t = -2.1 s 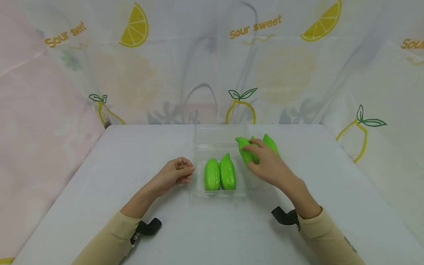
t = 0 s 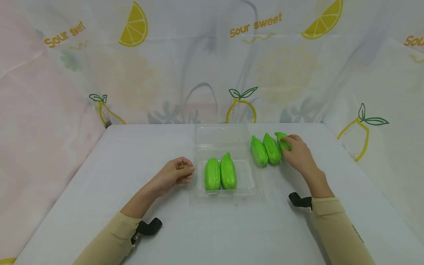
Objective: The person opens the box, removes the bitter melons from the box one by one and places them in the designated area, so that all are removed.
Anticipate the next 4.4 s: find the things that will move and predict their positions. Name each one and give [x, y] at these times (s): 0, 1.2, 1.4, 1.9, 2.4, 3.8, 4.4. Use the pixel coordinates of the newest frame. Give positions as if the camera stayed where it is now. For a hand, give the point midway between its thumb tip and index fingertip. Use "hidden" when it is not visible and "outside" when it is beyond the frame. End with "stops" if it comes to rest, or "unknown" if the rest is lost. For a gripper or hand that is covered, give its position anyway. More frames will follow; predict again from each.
right hand: [282, 145] [281, 141] [276, 140] [253, 144] [238, 153] [220, 173] [222, 174]

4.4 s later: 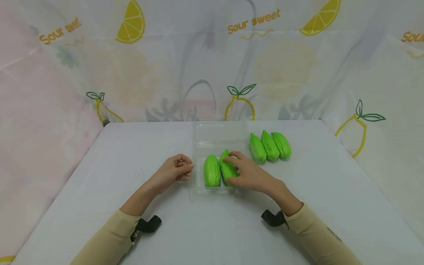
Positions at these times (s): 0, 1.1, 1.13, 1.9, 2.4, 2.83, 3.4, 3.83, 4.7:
green bitter melon: [229, 169] [239, 154] [240, 154] [256, 142] [271, 134] [283, 134] [295, 136] [295, 140] [295, 142]
right hand: [221, 171] [237, 159] [237, 159] [255, 145] [270, 138] [282, 136] [293, 138] [293, 142] [293, 142]

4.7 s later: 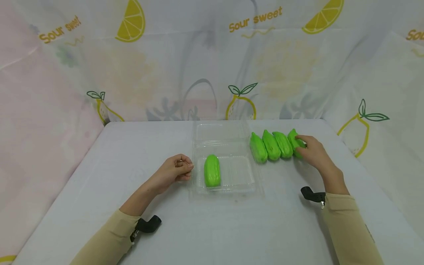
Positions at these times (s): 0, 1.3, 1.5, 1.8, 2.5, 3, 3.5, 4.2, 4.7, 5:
right hand: [295, 142] [282, 139] [278, 139] [269, 140] [250, 148] [239, 155] [225, 162] [210, 171] stops

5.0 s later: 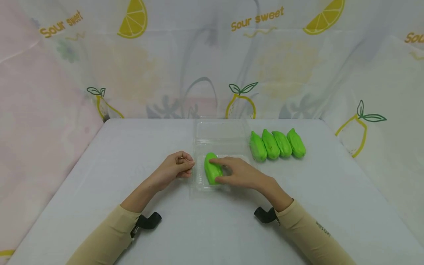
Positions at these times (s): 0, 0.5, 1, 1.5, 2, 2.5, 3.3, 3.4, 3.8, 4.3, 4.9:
green bitter melon: [213, 169] [218, 163] [222, 160] [227, 154] [237, 146] [247, 140] [270, 129] [275, 127] [292, 125] [308, 127] [312, 134]
right hand: [209, 171] [211, 169] [217, 165] [223, 159] [233, 152] [242, 145] [267, 130] [272, 128] [291, 123] [305, 126] [311, 134]

